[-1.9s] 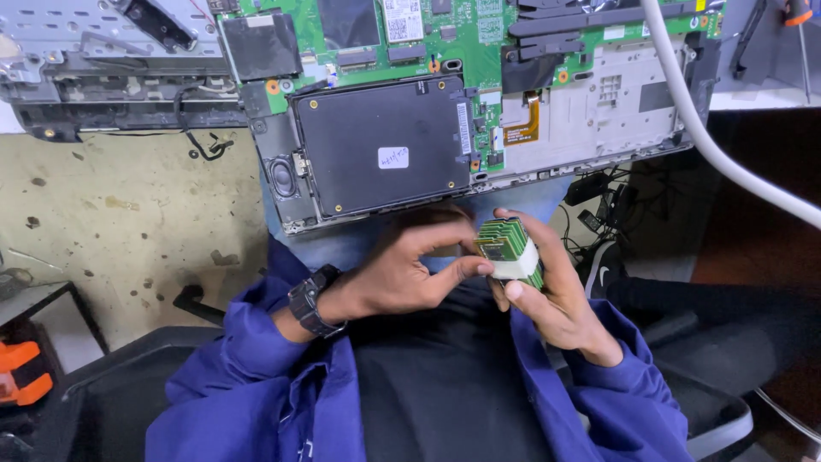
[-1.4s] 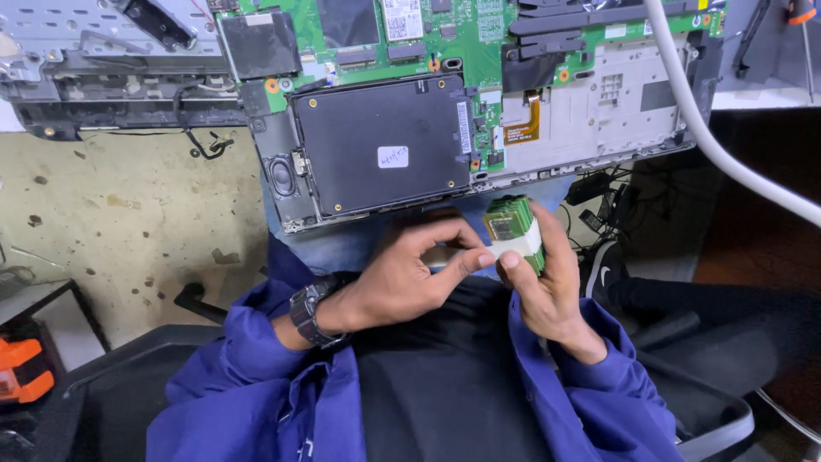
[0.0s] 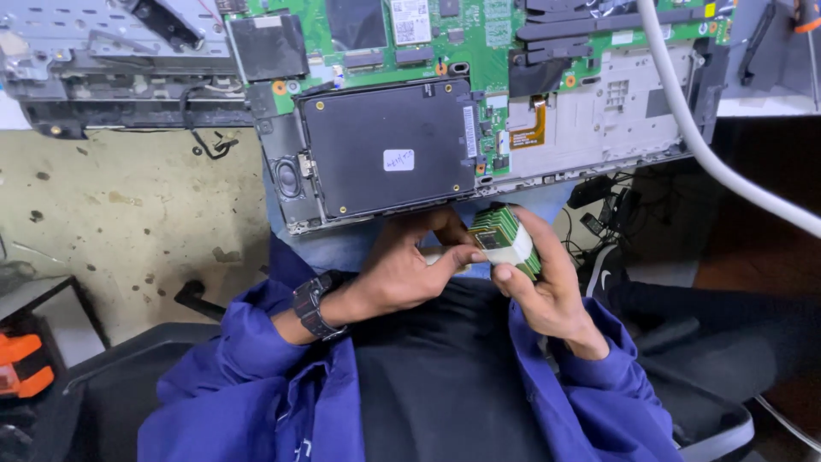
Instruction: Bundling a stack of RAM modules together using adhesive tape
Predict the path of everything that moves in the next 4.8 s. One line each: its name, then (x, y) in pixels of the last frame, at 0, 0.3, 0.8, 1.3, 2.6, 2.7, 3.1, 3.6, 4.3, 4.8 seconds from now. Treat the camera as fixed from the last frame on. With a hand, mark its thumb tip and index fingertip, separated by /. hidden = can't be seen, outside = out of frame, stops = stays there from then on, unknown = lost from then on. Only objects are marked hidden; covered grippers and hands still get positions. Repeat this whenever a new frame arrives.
stack of green RAM modules: (505, 243) (499, 253) (493, 252) (487, 252) (481, 245) (483, 245) (522, 240) (529, 225) (504, 268) (507, 259)
roll of masking tape: (439, 254) (441, 256) (438, 252) (435, 249) hidden hidden (460, 250) (454, 337) (449, 287) (445, 259)
left hand: (482, 249)/(474, 242) (488, 264)/(489, 227) (480, 268)/(480, 219) (479, 262)/(484, 228) (485, 276)/(489, 205) (486, 275)/(493, 201) (482, 302)/(499, 215) (489, 335)/(487, 318) (484, 273)/(495, 248) (486, 268)/(495, 251)
right hand: (499, 266)/(503, 206) (505, 283)/(493, 213) (490, 291)/(509, 223) (482, 287)/(487, 241) (468, 283)/(504, 228) (467, 277)/(505, 228) (524, 267)/(548, 228) (520, 250)/(560, 228) (529, 300)/(506, 253) (533, 283)/(531, 244)

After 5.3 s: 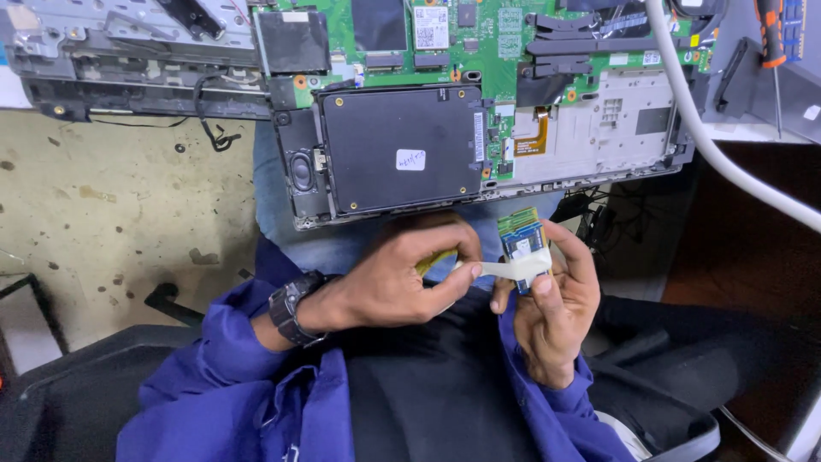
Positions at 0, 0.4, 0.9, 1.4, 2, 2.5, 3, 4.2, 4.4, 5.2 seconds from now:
stack of green RAM modules: (526, 250) (494, 253) (489, 250) (504, 245) (504, 257) (496, 260) (509, 238) (490, 245) (493, 240) (495, 276)
roll of masking tape: (443, 264) (436, 258) (444, 246) (450, 262) (440, 256) (448, 237) (453, 269) (434, 249) (438, 254) (452, 291)
left hand: (477, 266)/(472, 278) (477, 255)/(469, 255) (474, 262)/(489, 208) (483, 295)/(499, 216) (490, 273)/(496, 252) (482, 267)/(494, 245) (474, 298)/(492, 233) (475, 261)/(463, 268) (482, 261)/(467, 272) (507, 293)/(486, 256)
right hand: (542, 277)/(549, 224) (525, 272)/(509, 234) (528, 263)/(506, 239) (496, 268)/(517, 220) (511, 291)/(506, 235) (514, 290)/(512, 219) (498, 263)/(529, 216) (479, 286)/(516, 229) (488, 264)/(514, 219) (494, 305)/(502, 253)

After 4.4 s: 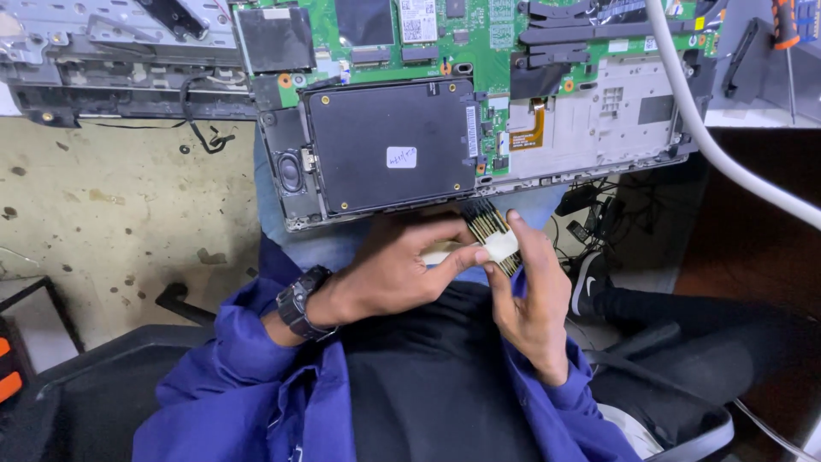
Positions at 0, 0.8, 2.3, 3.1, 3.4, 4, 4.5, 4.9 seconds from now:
stack of green RAM modules: (494, 237) (496, 274) (495, 261) (514, 246) (503, 281) (497, 264) (538, 252) (514, 244)
roll of masking tape: (439, 253) (450, 291) hidden (451, 291) (438, 252) (439, 248) (451, 251) (432, 261)
left hand: (483, 259)/(469, 270) (506, 292)/(485, 254) (482, 274)/(476, 265) (494, 315)/(486, 251) (477, 300)/(485, 245) (477, 294)/(485, 254) (485, 281)/(493, 255) (459, 292)/(475, 270)
right hand: (490, 261)/(515, 216) (496, 303)/(504, 250) (524, 260)/(501, 246) (537, 266)/(510, 237) (540, 293)/(496, 269) (537, 300)/(495, 237) (534, 284)/(542, 234) (508, 268)/(530, 221)

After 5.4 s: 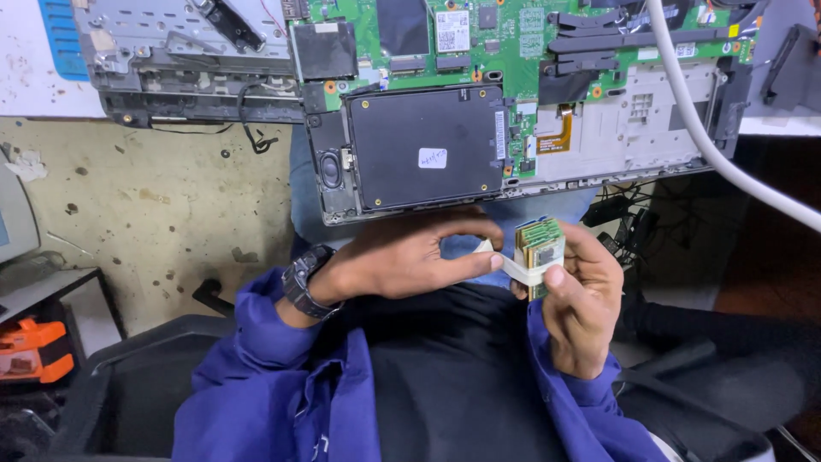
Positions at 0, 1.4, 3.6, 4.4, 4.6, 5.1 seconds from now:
stack of green RAM modules: (539, 254) (517, 244) hidden (674, 283) (672, 277) (674, 250)
roll of masking tape: (467, 253) (467, 267) (452, 388) (7, 1) outside hidden
left hand: (490, 254)/(506, 247) (501, 302)/(512, 230) (483, 392)/(474, 321) outside outside (685, 407)/(732, 277)
right hand: (549, 270)/(541, 227) (525, 267)/(519, 224) (711, 446)/(626, 437) (678, 284)/(665, 217) (668, 277)/(647, 214) (680, 277)/(664, 223)

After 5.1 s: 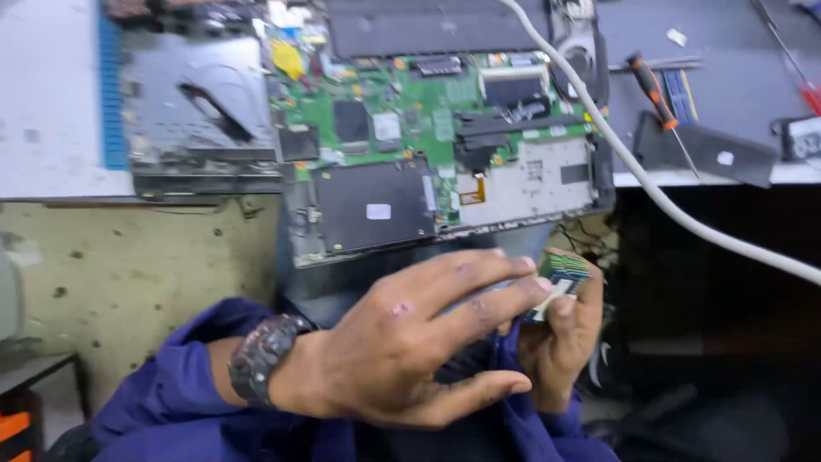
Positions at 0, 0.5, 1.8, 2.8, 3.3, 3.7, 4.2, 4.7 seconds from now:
stack of green RAM modules: (559, 280) (516, 292) (478, 330) (531, 313) (733, 45) stops
left hand: (524, 372)/(535, 278) (481, 311)/(476, 308) (476, 368)/(442, 327) unknown
right hand: (570, 301)/(560, 262) (519, 314)/(520, 269) (511, 325)/(483, 274) (545, 325)/(503, 290) (714, 63)/(735, 74) (633, 89)/(660, 95) (656, 88)/(662, 68) (657, 102)/(668, 89)

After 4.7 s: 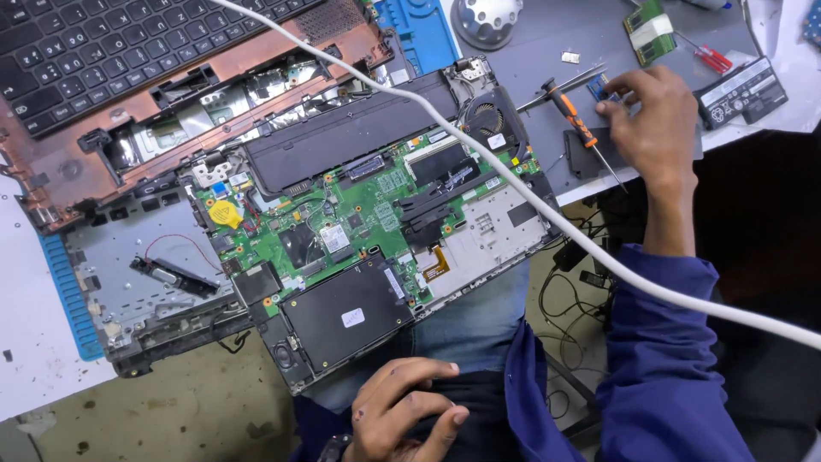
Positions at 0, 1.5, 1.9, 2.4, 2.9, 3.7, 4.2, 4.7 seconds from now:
blue RAM module: (603, 90) (459, 342) (461, 351) (468, 368) (474, 359) (486, 387) (493, 369) (501, 376)
white handwritten label sticker: hidden (457, 343) (460, 351) (465, 365) (470, 359) (445, 368) hidden hidden
left hand: (460, 406)/(449, 408) (440, 375)/(444, 359) (452, 408)/(457, 382) (453, 387)/(460, 385) (460, 392)/(463, 374) (407, 366)/(419, 360) outside unknown
right hand: (599, 104)/(605, 91) (483, 351)/(465, 301) (486, 361)/(461, 304) (495, 379)/(463, 326) (497, 364)/(467, 319) (506, 398)/(472, 355) (510, 373)/(478, 335) (519, 378)/(487, 337)

